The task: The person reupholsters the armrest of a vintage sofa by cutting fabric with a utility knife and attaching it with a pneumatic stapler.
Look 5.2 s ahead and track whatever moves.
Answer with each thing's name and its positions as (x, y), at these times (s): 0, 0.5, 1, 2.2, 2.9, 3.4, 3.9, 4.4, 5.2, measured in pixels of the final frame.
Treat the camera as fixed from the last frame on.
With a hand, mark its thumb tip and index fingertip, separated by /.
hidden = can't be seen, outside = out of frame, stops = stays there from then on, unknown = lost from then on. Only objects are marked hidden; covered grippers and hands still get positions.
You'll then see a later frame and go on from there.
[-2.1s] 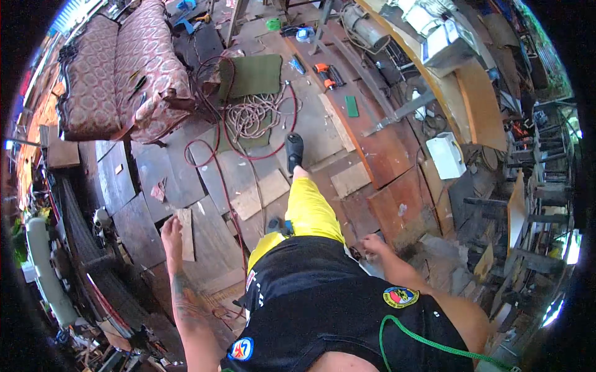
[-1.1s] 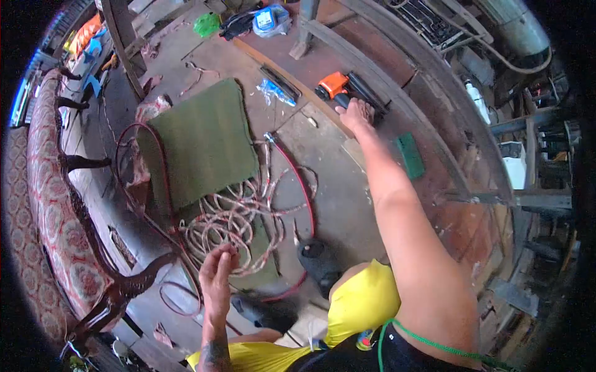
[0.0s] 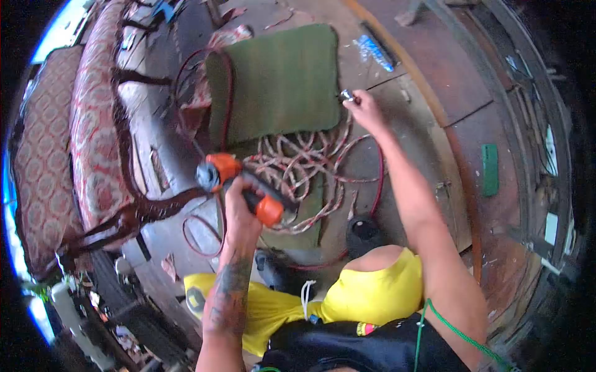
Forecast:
orange pneumatic stapler: (244, 184) (208, 164) (208, 172) (40, 275) hidden hidden (26, 237) (46, 247) (51, 241)
red air hose: (380, 181) (323, 265) (325, 266) (161, 312) stops
left hand: (247, 178)/(247, 181) (189, 152)/(199, 163) (197, 159)/(205, 170) (237, 218)/(232, 180) unknown
right hand: (346, 102)/(350, 93) (282, 209)/(279, 189) (278, 214)/(275, 186) (173, 257)/(194, 196) unknown

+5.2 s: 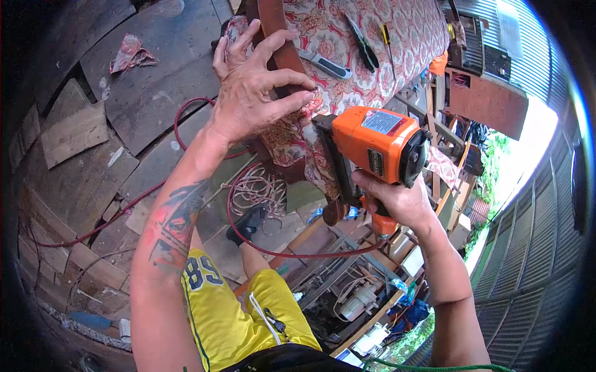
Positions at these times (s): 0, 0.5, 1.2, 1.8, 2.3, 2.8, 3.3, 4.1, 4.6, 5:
orange pneumatic stapler: (372, 153) (367, 145) (385, 131) (372, 131) (368, 131) (370, 136) (415, 219) (326, 251) (281, 226) (290, 201)
left hand: (305, 101)/(306, 89) (303, 100)/(306, 85) (298, 116)/(299, 74) (299, 117)/(306, 98) (304, 104)/(309, 98) (299, 103)/(308, 96) (305, 105)/(307, 97) (297, 101)/(308, 87) (305, 98)/(311, 80) (298, 90)/(305, 67)
right hand: (353, 184)/(356, 161) (350, 174)/(353, 151) (359, 170)/(357, 145) (351, 172)/(353, 151) (356, 171)/(351, 146) (355, 173)/(354, 149) (385, 240)/(387, 234) (307, 255)/(309, 260) (269, 239)/(274, 225) (270, 201)/(288, 197)

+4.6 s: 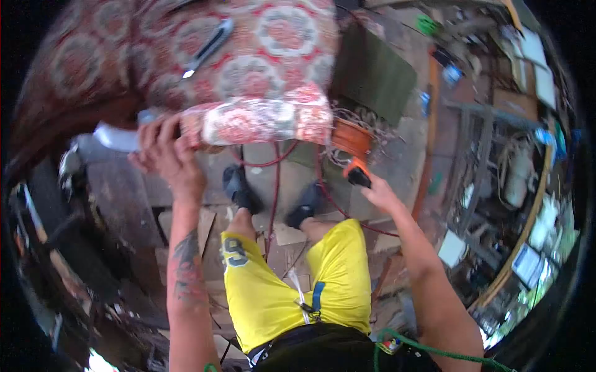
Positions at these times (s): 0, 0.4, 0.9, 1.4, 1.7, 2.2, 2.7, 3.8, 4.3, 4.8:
orange pneumatic stapler: (358, 174) (368, 129) (360, 125) (351, 131) stops
red air hose: (321, 186) (321, 186) (321, 186) (318, 161) (318, 159) (324, 162) (318, 154) (291, 148) stops
grey utility knife: (209, 47) (209, 47) (209, 47) (209, 47) (209, 47) (209, 47) (209, 47) (209, 47) (209, 47) (194, 11)
left hand: (183, 138)/(176, 117) (174, 143)/(165, 118) (182, 150)/(173, 121) (181, 155)/(173, 122) (184, 154)/(174, 124) (179, 118)/(169, 101) (163, 118)/(154, 103) (196, 140)/(176, 131) (202, 139)/(171, 129) (201, 139)/(174, 123)
right hand: (363, 189)/(363, 170) (357, 141)/(368, 123) (351, 130)/(360, 115) (367, 153)/(373, 152) (348, 159)/(351, 158) (347, 154)/(352, 150) (346, 154)/(350, 152) (319, 177)/(325, 176) (221, 21)/(207, 4) (199, 33)/(213, 13)

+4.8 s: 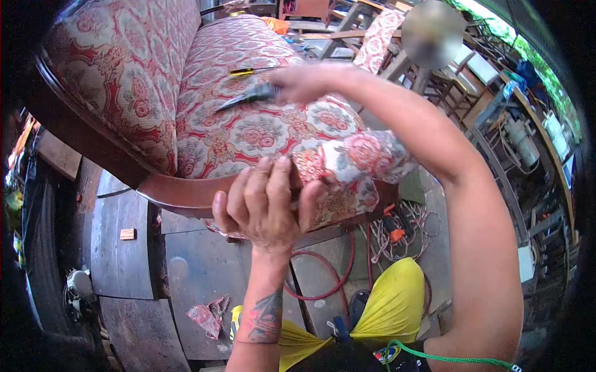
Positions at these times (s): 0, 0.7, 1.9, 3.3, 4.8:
grey utility knife: (261, 92) (355, 220) (317, 206) (317, 205) (341, 170)
left hand: (316, 180)/(281, 160) (316, 185)/(301, 159) (309, 187)/(306, 156) (306, 187)/(306, 160) (304, 188)/(302, 177)
right hand: (276, 103)/(281, 91) (363, 238)/(366, 211) (328, 219)/(331, 209) (326, 220)/(332, 203) (392, 170)/(378, 156)

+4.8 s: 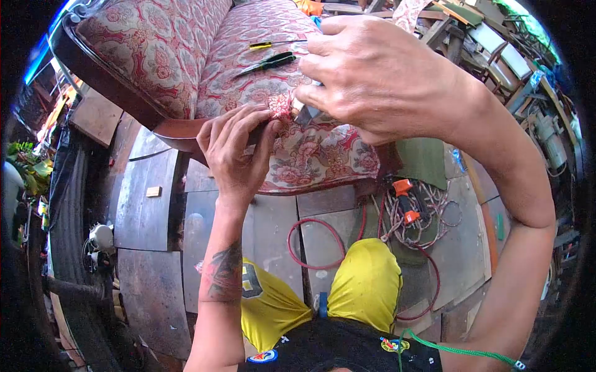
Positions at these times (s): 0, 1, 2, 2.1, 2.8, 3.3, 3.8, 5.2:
grey utility knife: (307, 110) (351, 30) (296, 143) (296, 142) (344, 150) (332, 153) (334, 166) (308, 146)
left hand: (274, 124)/(268, 113) (278, 123)/(280, 109) (279, 104)/(286, 102) (283, 103)/(284, 102) (281, 124)/(286, 104) (286, 104)/(284, 94) (281, 106)/(280, 100) (268, 127)/(282, 118)
right hand: (343, 101)/(323, 86) (342, 41)/(342, 12) (283, 142)/(294, 140) (283, 144)/(294, 140) (339, 158)/(325, 147) (326, 171)/(321, 164) (331, 183)/(326, 175) (309, 162)/(312, 138)

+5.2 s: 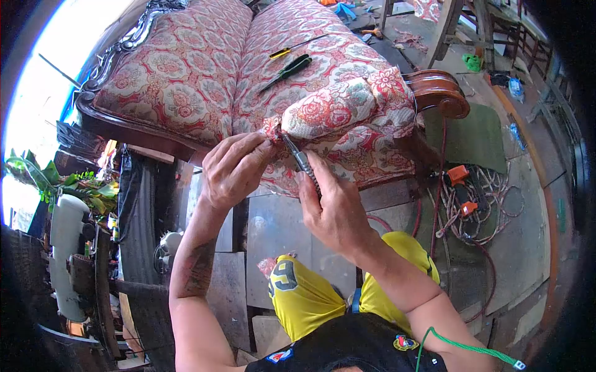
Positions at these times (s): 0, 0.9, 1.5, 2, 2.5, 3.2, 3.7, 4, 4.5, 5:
grey utility knife: (302, 164) (311, 172) (375, 172) (368, 192) (360, 199) (358, 203) (358, 205) (356, 205) (353, 205) (373, 197)
left hand: (266, 151)/(269, 143) (273, 144)/(269, 134) (279, 168)/(271, 172) (290, 157)/(296, 162) (128, 208)/(117, 215) (225, 264)/(206, 290) (193, 273)/(191, 301) (197, 276)/(186, 300) (196, 258)/(185, 274) (213, 201)/(218, 181)
right hand: (304, 180)/(306, 155) (311, 186)/(316, 157) (360, 182)/(365, 180) (356, 197)/(361, 194) (347, 208)/(351, 203) (347, 212)/(350, 207) (346, 214)/(349, 208) (344, 213)/(347, 207) (343, 211)/(346, 205) (364, 207)/(360, 198)

